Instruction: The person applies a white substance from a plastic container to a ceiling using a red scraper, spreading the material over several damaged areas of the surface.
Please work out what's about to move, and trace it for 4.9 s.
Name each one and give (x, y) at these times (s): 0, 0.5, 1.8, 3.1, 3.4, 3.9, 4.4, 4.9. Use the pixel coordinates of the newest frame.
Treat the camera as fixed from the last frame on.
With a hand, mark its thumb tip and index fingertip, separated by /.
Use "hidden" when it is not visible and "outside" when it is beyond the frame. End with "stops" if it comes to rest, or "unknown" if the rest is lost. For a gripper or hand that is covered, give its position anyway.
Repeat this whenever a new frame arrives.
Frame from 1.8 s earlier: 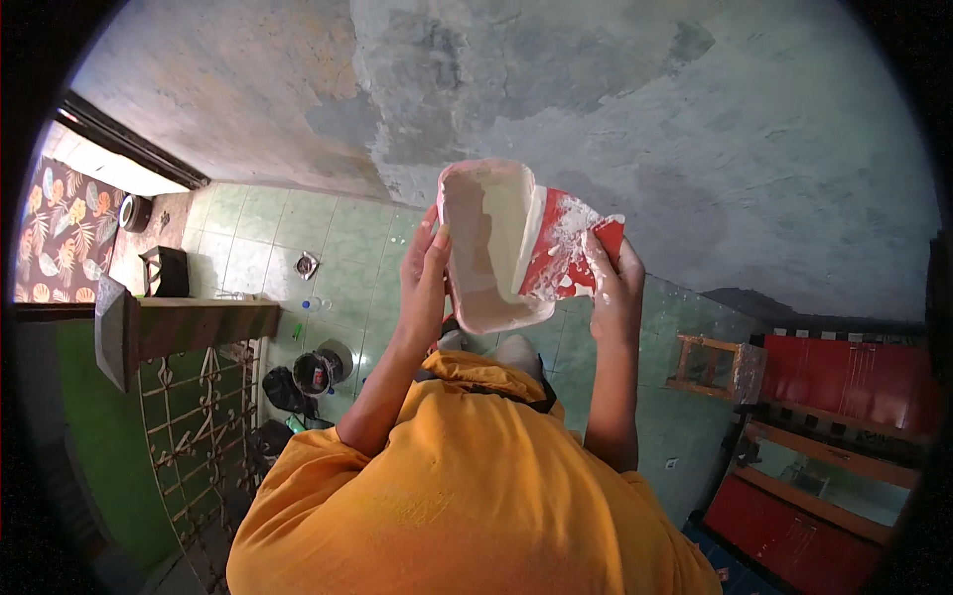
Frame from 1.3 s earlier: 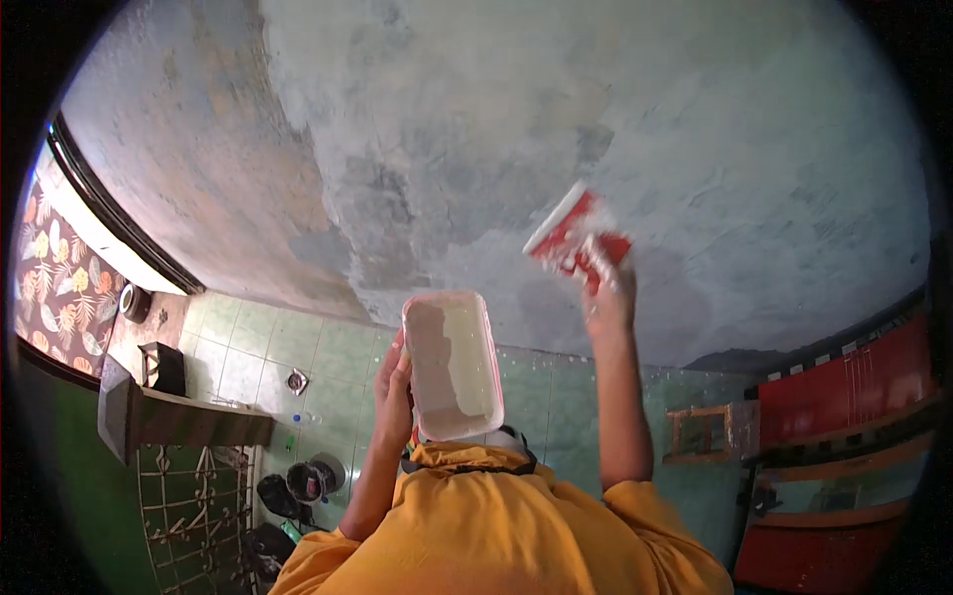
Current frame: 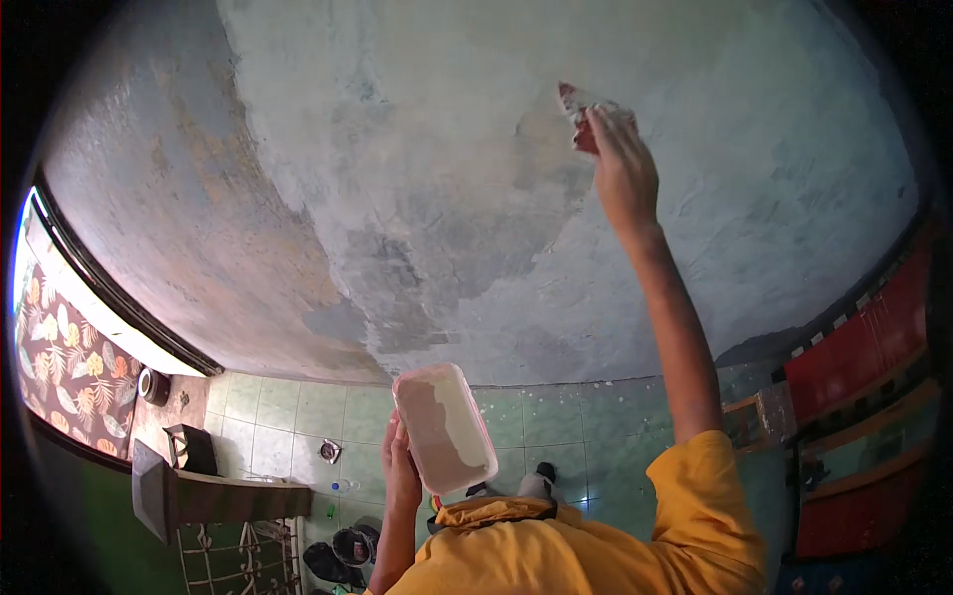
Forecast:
pink plastic container: (444, 428) (452, 422) (525, 405) (572, 383) (558, 384) (520, 376) (493, 385) (476, 394)
red scraper: (590, 119) (553, 259) hidden (615, 412) (606, 413) (594, 334) (605, 136) (597, 111)
left hand: (400, 422)/(407, 402) (405, 410)/(416, 393) (474, 403)/(475, 386) (578, 346)/(553, 347) (548, 351)/(538, 358) (481, 361)/(487, 353) (452, 364)/(461, 357) (439, 373)/(442, 365)
right hand: (602, 142)/(590, 111) (559, 269)/(560, 258) (566, 392)/(558, 368) (609, 395)/(596, 385) (603, 394)/(591, 397) (605, 329)/(595, 326) (597, 160)/(598, 128) (595, 136)/(594, 105)

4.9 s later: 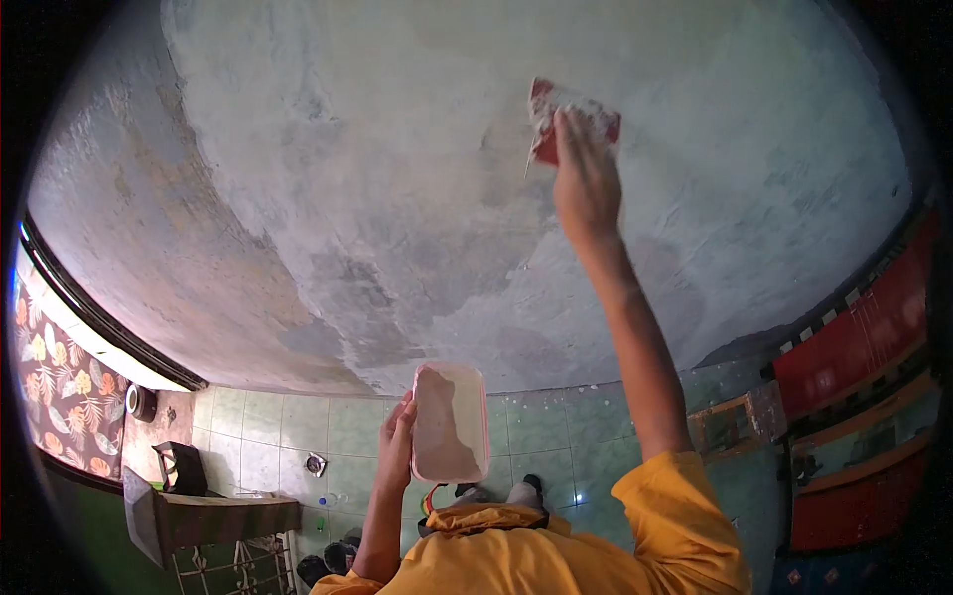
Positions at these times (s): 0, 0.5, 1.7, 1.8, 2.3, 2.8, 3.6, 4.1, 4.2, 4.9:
pink plastic container: (450, 422) (434, 426) (421, 439) (425, 439) (425, 438) (416, 438) (466, 399) (553, 400) (562, 402) (598, 413)
red scraper: (570, 120) (521, 128) (530, 244) (523, 276) (504, 268) (491, 271) (573, 356) (605, 359) (611, 360) (654, 363)
left hand: (410, 404)/(415, 392) (393, 408)/(402, 394) (379, 422)/(388, 409) (382, 422)/(389, 409) (382, 419)/(393, 406) (368, 418)/(383, 406) (415, 389)/(416, 367) (507, 398)/(499, 381) (516, 401)/(507, 382) (600, 384)/(552, 361)
right hand: (568, 149)/(567, 114) (520, 155)/(513, 116) (531, 261)/(520, 235) (524, 290)/(513, 265) (505, 289)/(493, 260) (490, 288)/(479, 261) (583, 374)/(581, 360) (579, 399)/(579, 369) (585, 390)/(579, 367) (658, 349)/(656, 329)

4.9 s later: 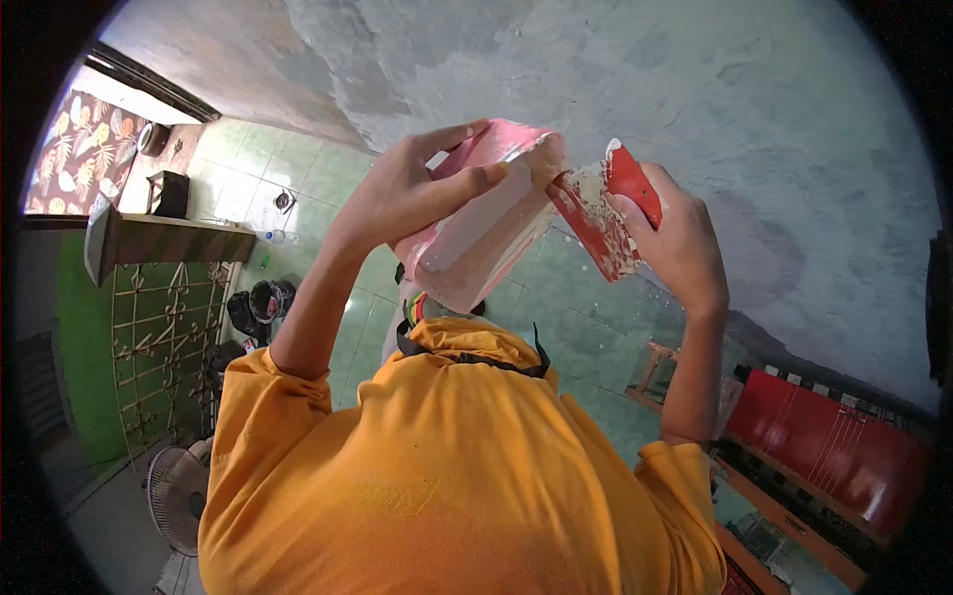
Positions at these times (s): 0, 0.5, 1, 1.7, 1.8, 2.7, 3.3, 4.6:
pink plastic container: (484, 216) (472, 242) (461, 218) (398, 184) (396, 184) (364, 190) (348, 192) (335, 203)
red scraper: (605, 208) (541, 275) (503, 299) outside outside outside outside outside
left hand: (492, 168)/(470, 126) (499, 187)/(495, 180) (449, 173)/(458, 179) (360, 145)/(387, 141) (357, 146)/(384, 142) (333, 152)/(359, 150) (317, 155)/(341, 153) (300, 171)/(324, 167)
right hand: (618, 193)/(634, 170) (546, 254)/(548, 240) (510, 274)/(499, 267) outside outside (554, 9)/outside outside outside

